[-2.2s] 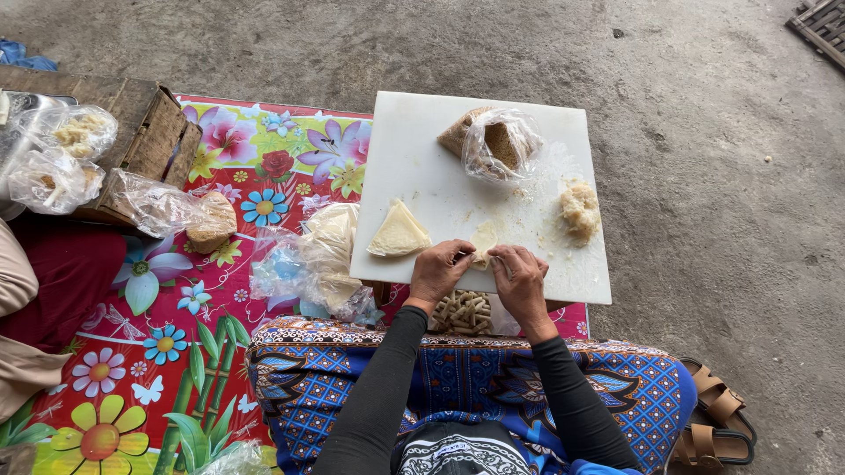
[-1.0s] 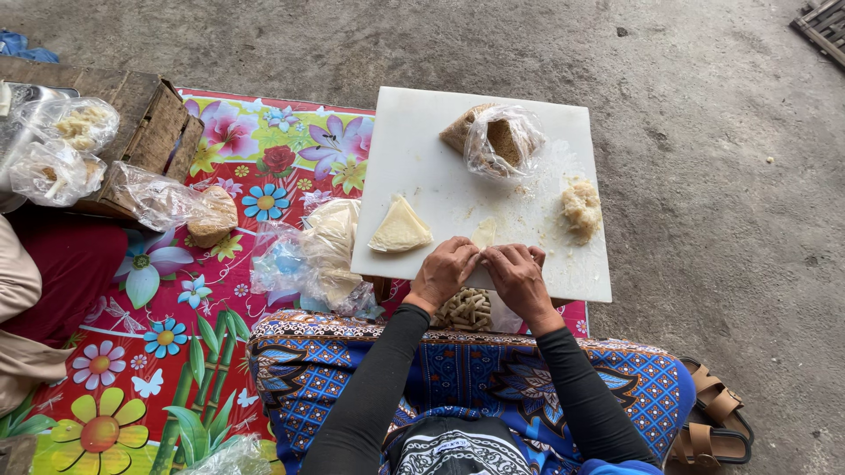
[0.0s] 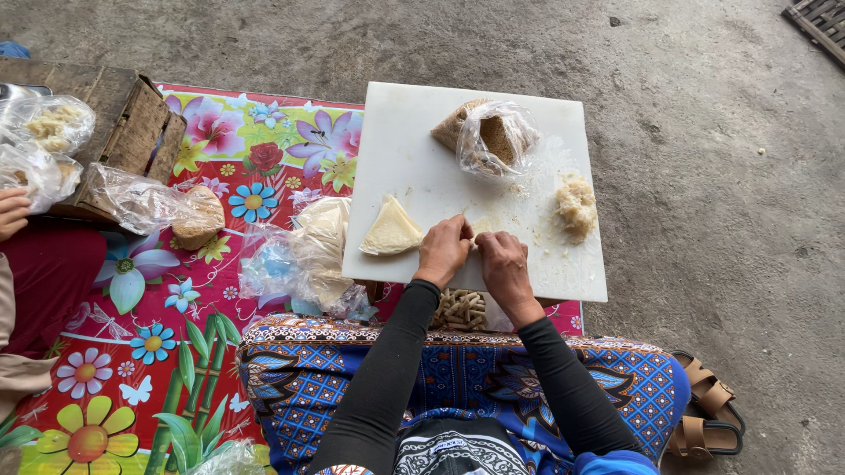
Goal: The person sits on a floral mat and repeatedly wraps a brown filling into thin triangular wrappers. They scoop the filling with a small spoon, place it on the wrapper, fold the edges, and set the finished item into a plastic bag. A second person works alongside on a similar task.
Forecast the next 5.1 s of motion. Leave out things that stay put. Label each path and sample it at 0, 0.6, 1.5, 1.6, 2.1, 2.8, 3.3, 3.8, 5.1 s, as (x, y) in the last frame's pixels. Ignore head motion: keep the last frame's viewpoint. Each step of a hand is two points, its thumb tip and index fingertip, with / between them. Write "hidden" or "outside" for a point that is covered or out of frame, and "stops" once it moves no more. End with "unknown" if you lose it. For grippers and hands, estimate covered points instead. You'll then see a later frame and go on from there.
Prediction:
thin triangular pastry wrapper: (475, 239) (478, 238) (476, 232) (476, 232) (477, 233) (476, 222) (483, 218) (480, 211) hidden
left hand: (468, 240)/(465, 234) (471, 244)/(468, 239) (471, 233)/(466, 230) (472, 237)/(466, 232) (472, 234)/(469, 228) (456, 217)/(456, 208) (460, 222)/(459, 210) (462, 224)/(456, 205) (374, 241)/(351, 228)
right hand: (484, 248)/(479, 240) (478, 252)/(480, 242) (479, 238)/(482, 236) (482, 238)/(483, 234) (486, 234)/(485, 231) (497, 237)/(487, 212) (507, 230)/(485, 215) (487, 219)/(483, 201) (480, 307)/(486, 292)

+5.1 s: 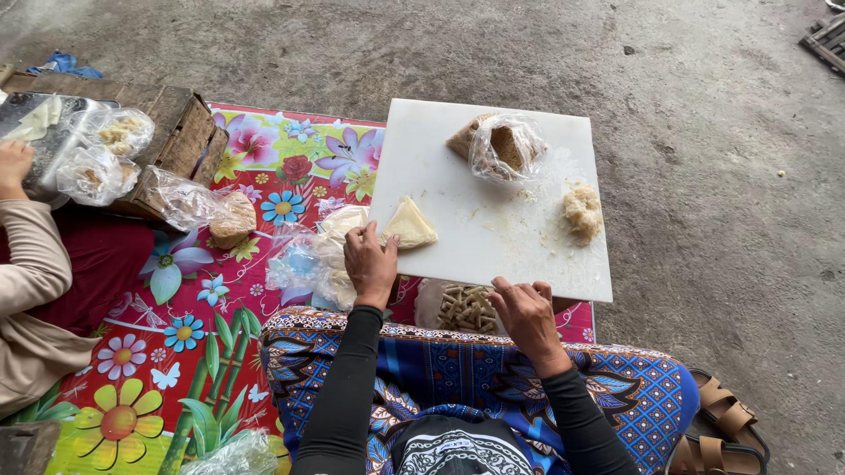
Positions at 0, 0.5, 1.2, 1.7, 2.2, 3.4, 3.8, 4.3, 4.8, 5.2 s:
thin triangular pastry wrapper: hidden hidden hidden hidden hidden (418, 200) (431, 176) (512, 242) (505, 239) (498, 242)
left hand: (395, 236)/(374, 224) (391, 234)/(385, 227) (417, 206)/(409, 203) (398, 229)/(385, 211) (407, 217)/(400, 208) (402, 191)/(393, 188) (416, 166)/(408, 160) (505, 237)/(505, 206) (491, 243)/(488, 228) (488, 241)/(485, 234)
right hand: (491, 294)/(496, 280) (537, 270)/(534, 250) (563, 260)/(547, 238) (565, 265)/(548, 247) (564, 267)/(548, 250) (566, 267)/(548, 249) (565, 267)/(549, 247) (597, 252)/(577, 231) (571, 247)/(555, 243) (516, 241)/(504, 220)

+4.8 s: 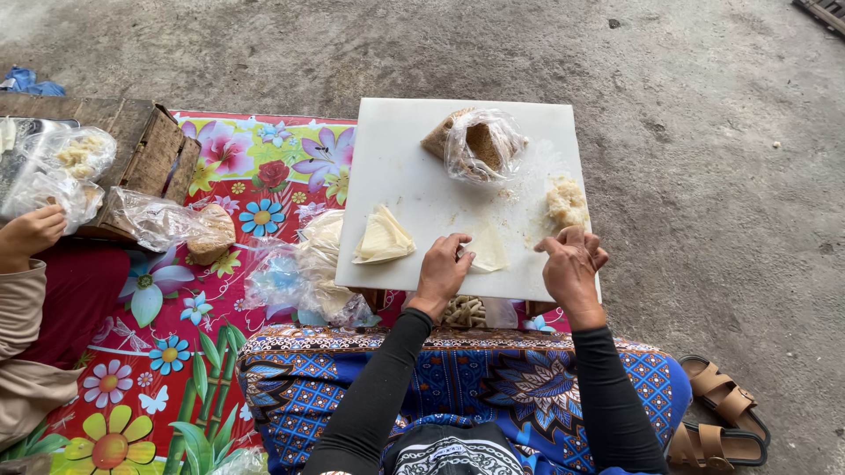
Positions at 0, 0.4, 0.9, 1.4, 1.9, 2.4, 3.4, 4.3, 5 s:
small spoon: hidden hidden hidden hidden hidden (482, 165) (500, 168) (509, 255) (511, 252)
right hand: (555, 254)/(539, 250) (497, 251)/(483, 229) (505, 247)/(484, 230) (506, 243)/(479, 226) (527, 258)/(500, 253) (503, 176)/(494, 167) (522, 167)/(515, 166) (534, 258)/(528, 253) (534, 255)/(528, 251)

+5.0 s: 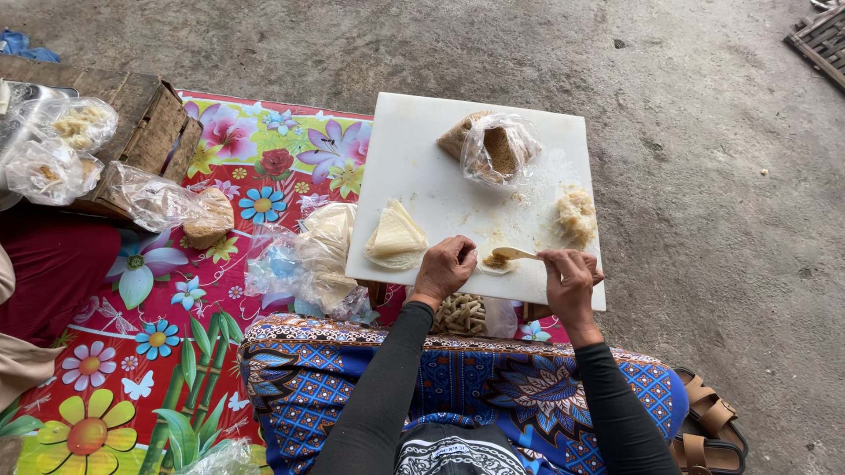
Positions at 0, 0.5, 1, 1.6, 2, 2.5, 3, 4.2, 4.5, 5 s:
small spoon: (522, 255) (538, 186) (511, 164) hidden hidden hidden hidden hidden hidden hidden
left hand: (472, 252)/(472, 249) (472, 252)/(474, 249) (473, 254)/(477, 249) (484, 261)/(484, 255) (487, 260)/(485, 254) (489, 266)/(489, 260) (486, 259)/(485, 255) (490, 252)/(487, 248) stops
right hand: (544, 259)/(540, 255) (565, 202)/(559, 197) (525, 188)/(515, 172) (522, 268)/(514, 258) (509, 262)/(503, 256) (500, 274)/(498, 260) (499, 271)/(497, 259) (500, 254)/(498, 250) stops

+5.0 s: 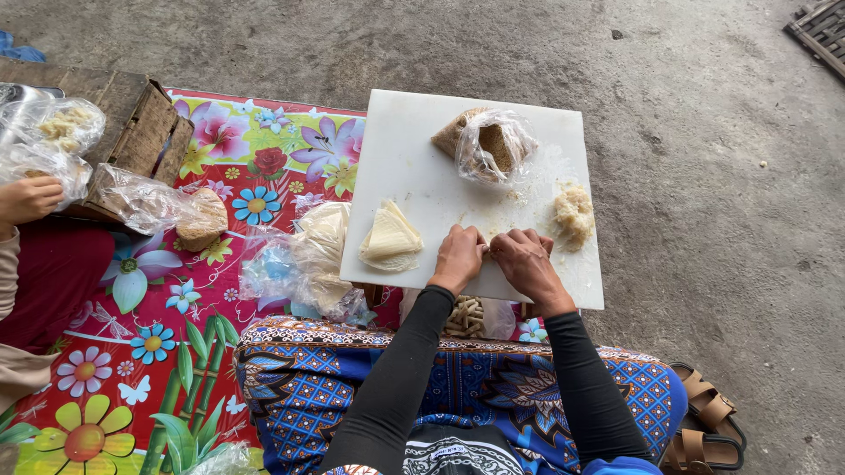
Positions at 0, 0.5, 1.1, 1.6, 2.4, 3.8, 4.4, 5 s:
thin triangular pastry wrapper: (487, 244) (488, 242) (492, 238) (491, 229) (492, 223) hidden hidden hidden
thin triangular pastry wrapper: hidden hidden hidden hidden hidden hidden (436, 228) (502, 275)
left hand: (485, 246)/(480, 243) (486, 245)/(481, 242) (485, 234)/(478, 229) (468, 233)/(466, 222) (464, 252)/(463, 242) (391, 249)/(382, 247) (412, 223)/(416, 219) outside
right hand: (493, 253)/(494, 251) (496, 252)/(497, 248) (512, 255)/(500, 237) (530, 233)/(506, 201) (499, 231)/(498, 222) (489, 314)/(485, 297) (484, 278)/(484, 255) (524, 277)/(522, 266)

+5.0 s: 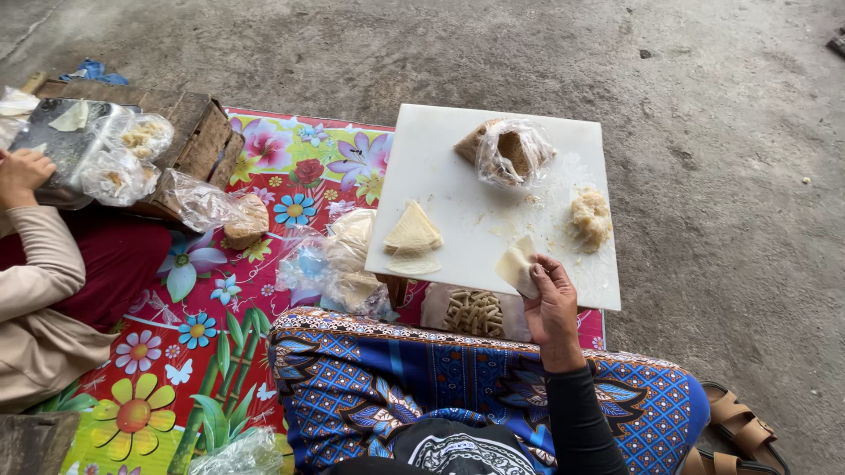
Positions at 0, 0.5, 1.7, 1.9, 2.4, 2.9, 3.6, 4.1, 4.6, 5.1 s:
thin triangular pastry wrapper: (518, 267) (525, 265) (505, 252) stops
small spoon: hidden hidden hidden hidden hidden hidden hidden (520, 162) (528, 169) (557, 179)
left hand: (514, 442)/(547, 467) (467, 417)/(474, 468) (486, 258)/(486, 246) (492, 273)/(486, 261) (487, 265)/(483, 259) (490, 262)/(483, 255) (492, 260)/(485, 257) (494, 256)/(488, 245) (494, 260)/(489, 243) (486, 252)/(486, 243)
right hand: (539, 268)/(537, 258) (545, 268)/(547, 258) (543, 250)/(537, 241) (598, 250)/(585, 232) (572, 248)/(555, 241) (529, 267)/(508, 246) (540, 225)/(536, 212) (534, 171)/(531, 168) (549, 175)/(542, 170) (583, 191)/(578, 185)

